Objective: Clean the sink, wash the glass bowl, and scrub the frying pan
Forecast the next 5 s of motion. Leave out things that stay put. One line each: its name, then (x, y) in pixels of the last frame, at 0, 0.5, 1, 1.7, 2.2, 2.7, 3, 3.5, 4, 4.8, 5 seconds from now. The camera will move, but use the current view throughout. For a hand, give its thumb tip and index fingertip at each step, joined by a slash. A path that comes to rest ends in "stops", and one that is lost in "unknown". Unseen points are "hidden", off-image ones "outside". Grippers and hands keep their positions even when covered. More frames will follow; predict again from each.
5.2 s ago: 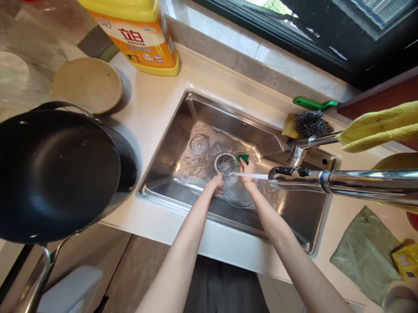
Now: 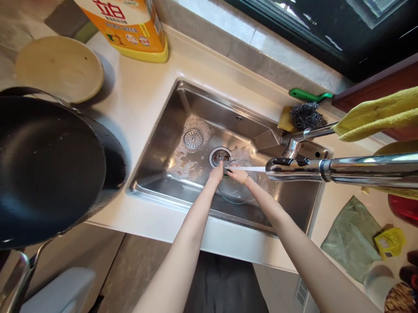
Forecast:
clear glass bowl: (236, 183) (238, 182) (238, 182) (240, 180) (240, 181) (235, 177) (232, 174) (241, 181) (235, 181) (242, 180) (241, 182)
yellow and green sponge: (227, 172) (238, 179) (245, 163) (231, 168) (268, 186) (259, 189) (250, 187) hidden hidden (254, 181) (249, 170)
left hand: (222, 173)/(222, 164) (223, 174)/(222, 165) (222, 175)/(222, 166) (225, 174)/(221, 166) (248, 182)/(239, 176) (261, 176)/(252, 172) (251, 171)/(249, 171) (242, 171)/(237, 174) (242, 173)/(234, 180) (258, 160)/(258, 165) (257, 160)/(255, 165)
right hand: (231, 173)/(228, 172) (242, 181)/(240, 173) (243, 172)/(244, 166) (236, 174)/(233, 169) (271, 183)/(270, 178) (260, 179)/(255, 178) (249, 182)/(248, 173) (244, 165)/(240, 157) unknown

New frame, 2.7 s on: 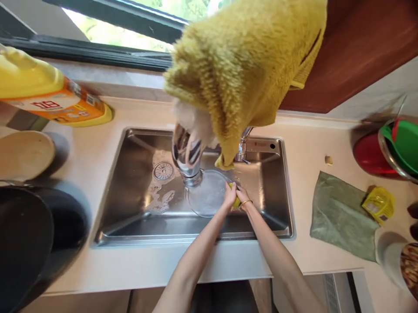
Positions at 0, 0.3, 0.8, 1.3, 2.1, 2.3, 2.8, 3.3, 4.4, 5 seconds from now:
clear glass bowl: (209, 192) (197, 191) (196, 195) (189, 198) (195, 195) (193, 197) (190, 203) (184, 199) (172, 189) (168, 188)
yellow and green sponge: (234, 196) (219, 197) hidden hidden (208, 191) (200, 183) (207, 181) (196, 163) hidden (176, 190)
left hand: (233, 183)/(227, 181) (214, 182)/(216, 182) (190, 186)/(195, 190) (190, 188)/(192, 197) (204, 171)/(210, 175) (202, 172)/(206, 176) (187, 184)/(189, 193) (155, 194)/(164, 203) (135, 191)/(144, 205) (140, 189)/(155, 197)
right hand: (231, 186)/(228, 186) (216, 193)/(214, 184) (199, 180)/(194, 173) unknown

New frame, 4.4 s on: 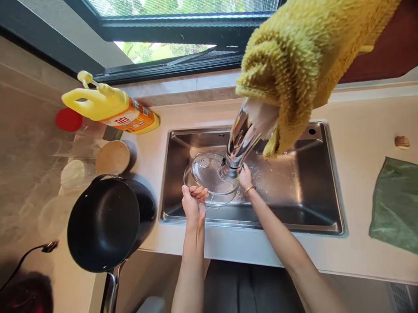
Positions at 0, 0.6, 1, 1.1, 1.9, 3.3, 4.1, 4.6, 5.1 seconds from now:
clear glass bowl: (212, 180) (209, 179) (215, 185) (216, 185) (241, 177) (239, 183) (239, 179) stops
yellow and green sponge: hidden (214, 182) (232, 161) (234, 158) (258, 180) (240, 192) (225, 190) (229, 190) (231, 167)
left hand: (185, 181)/(193, 193) (188, 180)/(199, 187) (186, 186)/(190, 198) (185, 186)/(189, 196) (222, 167)/(226, 166) (236, 166)/(240, 162) unknown
right hand: (239, 167)/(236, 162) (209, 183)/(206, 169) unknown

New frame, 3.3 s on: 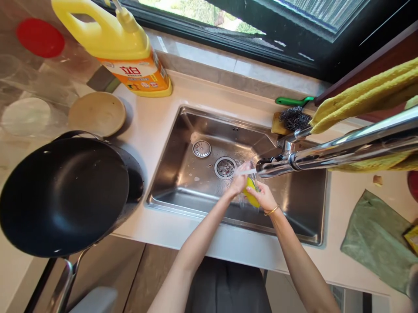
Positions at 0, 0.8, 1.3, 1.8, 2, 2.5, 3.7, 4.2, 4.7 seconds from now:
clear glass bowl: (244, 183) (241, 178) (239, 176) (238, 176) (239, 174) (238, 177) (237, 182) (238, 182) (227, 178)
yellow and green sponge: (251, 192) (228, 186) (226, 186) (234, 165) (243, 176) (241, 163) (248, 192) (280, 194) (280, 194)
right hand: (246, 189)/(246, 185) (232, 193)/(226, 181) (226, 185)/(224, 177) (234, 170)/(236, 166) (240, 180)/(242, 178) (240, 170)/(239, 167) (249, 188)/(239, 184) (263, 179)/(264, 177) (249, 181)/(250, 180)

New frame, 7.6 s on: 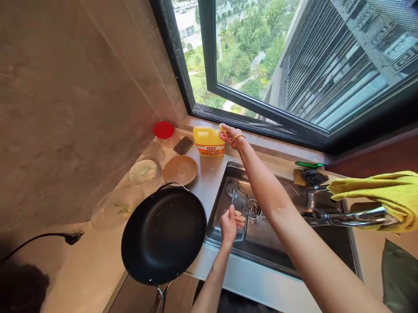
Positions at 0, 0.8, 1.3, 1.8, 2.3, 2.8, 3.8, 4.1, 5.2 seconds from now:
clear glass bowl: (240, 214) (255, 217) (254, 219) (258, 230) (253, 227) (265, 222) (279, 223) (277, 221) (272, 219)
left hand: (233, 205)/(241, 215) (251, 216)/(252, 227) (235, 219)/(247, 224) (231, 230)/(245, 232) (215, 222)/(225, 234) (244, 219)/(242, 211) unknown
right hand: (222, 120)/(220, 128) (249, 207)/(246, 193) (276, 233)/(271, 215) (269, 241)/(264, 217) (284, 228)/(284, 218) (286, 222)/(275, 225) (290, 230)/(282, 226) (284, 224)/(276, 224) (271, 240)/(269, 239)

